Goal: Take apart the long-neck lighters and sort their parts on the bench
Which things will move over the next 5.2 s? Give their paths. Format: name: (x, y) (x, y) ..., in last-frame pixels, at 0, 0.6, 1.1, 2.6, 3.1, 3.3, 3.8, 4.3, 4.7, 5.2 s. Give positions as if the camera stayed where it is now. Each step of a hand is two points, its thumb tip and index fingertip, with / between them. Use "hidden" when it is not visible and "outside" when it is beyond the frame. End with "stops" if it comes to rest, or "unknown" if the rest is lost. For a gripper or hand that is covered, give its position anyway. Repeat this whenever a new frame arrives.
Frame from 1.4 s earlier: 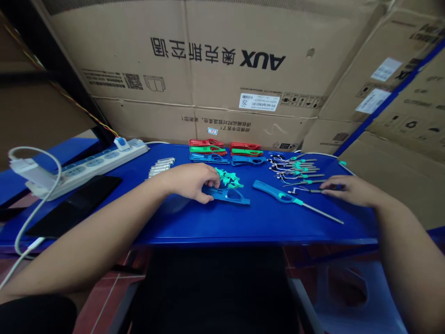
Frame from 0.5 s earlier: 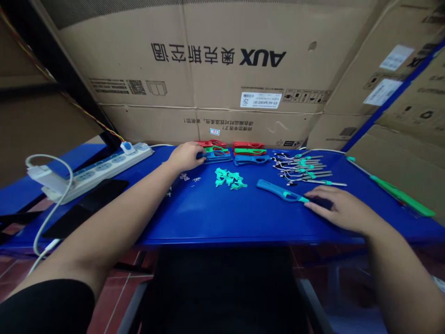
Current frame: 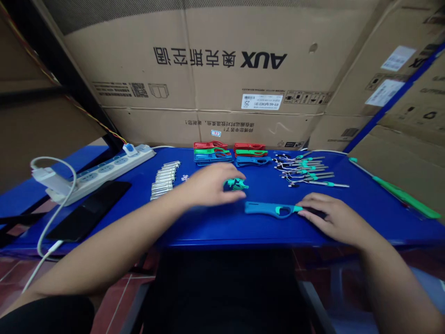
blue long-neck lighter body: (270, 210) (254, 224) (247, 217) (244, 216) (237, 218) (240, 212) (238, 213) (239, 211) (243, 214) (244, 215)
left hand: (240, 192)/(242, 179) (250, 233)/(252, 219) (244, 230)/(248, 213) (235, 225)/(237, 215) (240, 208)/(235, 217) (236, 225)/(241, 211) (235, 228)/(239, 213) (234, 227)/(236, 209) (233, 229)/(233, 211) (233, 219)/(231, 213)
right hand: (301, 212)/(294, 210) (279, 221)/(274, 217) (267, 223)/(262, 218) (264, 221)/(264, 222) (249, 222)/(241, 211) (251, 219)/(243, 211) (248, 220)/(247, 214) (244, 220)/(242, 212) (249, 222)/(242, 205) (252, 216)/(247, 205)

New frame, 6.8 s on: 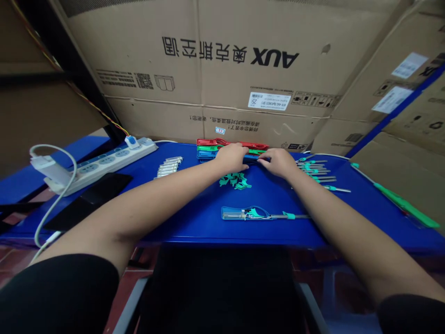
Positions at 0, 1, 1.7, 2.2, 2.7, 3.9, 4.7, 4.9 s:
metal lighter neck with green collar: (289, 216) (289, 216) (289, 216) (289, 216) hidden (287, 219) (254, 205) (258, 205)
silver lighter fuel tank: (233, 215) (233, 215) (233, 215) (233, 215) (236, 215) (235, 217) (236, 212) (236, 207)
left hand: (246, 167)/(245, 155) (248, 163)/(247, 156) (248, 163)/(247, 157) (248, 162)/(247, 156) (240, 217)/(240, 207) (234, 222)/(232, 218) (232, 215)/(231, 211) (233, 210)/(231, 206)
right hand: (259, 160)/(257, 160) (267, 160)/(265, 155) (264, 151)/(273, 154) (272, 150)/(273, 158) (257, 218)/(259, 219) (255, 213)/(252, 211) (252, 204)/(251, 203) (249, 214)/(248, 211)

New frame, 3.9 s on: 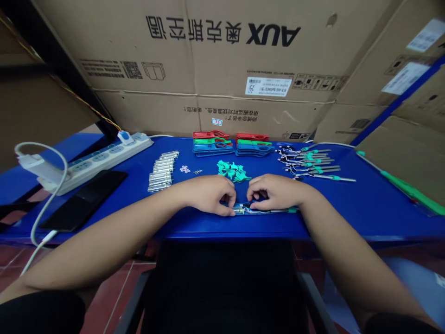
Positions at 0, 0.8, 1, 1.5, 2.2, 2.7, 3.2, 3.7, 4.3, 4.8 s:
blue long-neck lighter body: (242, 210) (244, 206) (243, 202) (234, 203) (215, 205) (215, 205) (215, 205) (215, 205) (246, 203) (247, 209)
metal lighter neck with green collar: (288, 211) (253, 197) (258, 198) (272, 199) (298, 202) (298, 202) hidden hidden (279, 204) (320, 191)
silver lighter fuel tank: (234, 211) (234, 205) (234, 200) (215, 212) (211, 219) (211, 226) (204, 230) (156, 192) stops
left hand: (233, 215)/(231, 211) (230, 208)/(230, 204) (231, 203)/(230, 200) (211, 215)/(211, 211) (208, 224)/(209, 220) (206, 226)/(215, 226) (197, 228)/(208, 226) (155, 193)/(157, 189) (233, 208)/(235, 195) (233, 213)/(236, 202)
right hand: (254, 206)/(252, 204) (251, 197)/(250, 195) (248, 207)/(247, 205) (240, 208)/(237, 203) (225, 219)/(222, 221) (223, 226)/(232, 230) (217, 203)/(219, 206) (187, 167)/(189, 168) (272, 205)/(267, 202) (317, 192)/(310, 190)

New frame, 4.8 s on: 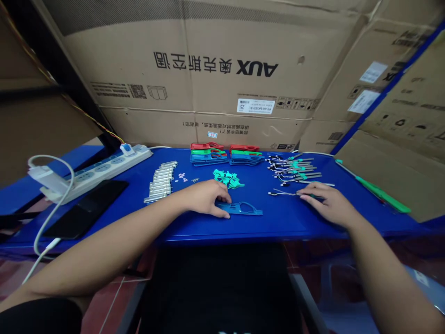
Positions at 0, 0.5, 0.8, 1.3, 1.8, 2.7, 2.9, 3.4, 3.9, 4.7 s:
blue long-neck lighter body: (240, 210) (214, 157) (213, 157) (219, 162) (218, 164) (216, 164) (216, 163) (216, 165) (216, 166) (212, 165)
metal lighter neck with green collar: (303, 195) (315, 185) stops
left hand: (229, 217)/(231, 207) (205, 162)/(203, 156) (204, 157)/(203, 151) (213, 168)/(212, 167) (205, 174)/(207, 174) (204, 170)/(203, 168) (205, 170)/(204, 164) (203, 170)/(205, 168) (204, 170)/(206, 169) (200, 161)/(198, 162)
right hand: (301, 196)/(296, 195) (295, 161)/(292, 157) (270, 153)/(267, 155) (261, 167)/(258, 166) (259, 169)/(256, 170) (256, 166)/(252, 163) (254, 161)/(252, 156) (256, 161)/(254, 162) (253, 166)/(251, 164) (254, 168)/(253, 169)

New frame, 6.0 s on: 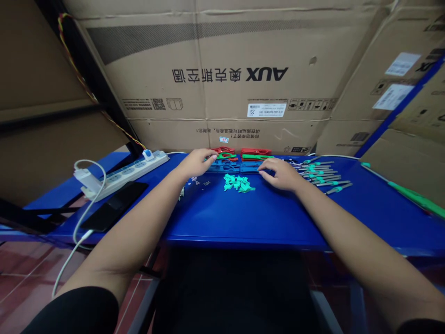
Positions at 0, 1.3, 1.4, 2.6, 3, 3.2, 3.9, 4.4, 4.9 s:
blue long-neck lighter body: (224, 169) (224, 169) (224, 169) (224, 169) (224, 169) (224, 169) (220, 169) (220, 159) (252, 221)
left hand: (217, 160)/(220, 157) (206, 187)/(211, 185) (207, 186)/(211, 185) unknown
right hand: (259, 172)/(255, 171) (216, 198)/(212, 189) (216, 198)/(212, 188) (257, 246)/(257, 251) (271, 241)/(272, 247) (272, 241)/(272, 247) (327, 205)/(332, 214) (317, 208)/(325, 218) (322, 206)/(320, 208)

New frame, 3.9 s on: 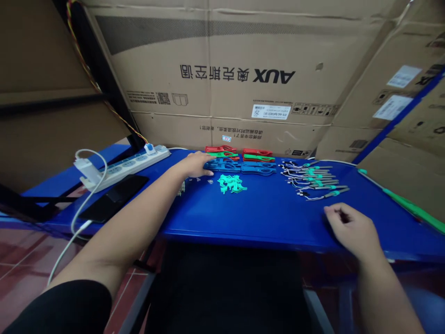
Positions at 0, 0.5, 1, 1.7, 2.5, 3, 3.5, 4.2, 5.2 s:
blue long-neck lighter body: (222, 166) (223, 157) (253, 218) (253, 219) (261, 218) stops
metal lighter neck with green collar: (334, 193) (334, 193) (334, 193) (347, 210) (293, 206) (288, 206) (284, 208) (284, 212) (284, 215)
left hand: (213, 169)/(217, 156) (212, 159)/(214, 152) (236, 225)/(240, 202) (235, 224)/(243, 209) (256, 198)/(258, 197) (261, 206)/(263, 200) (268, 208)/(270, 208) (272, 210)/(271, 211) (272, 208)/(271, 210)
right hand: (325, 207)/(330, 215) (316, 209)/(322, 220) (320, 208)/(318, 209) (338, 211)/(334, 210) (292, 208)/(288, 205) (291, 210)/(284, 205) (288, 215)/(278, 206) (283, 215)/(275, 207) (278, 218)/(271, 202)

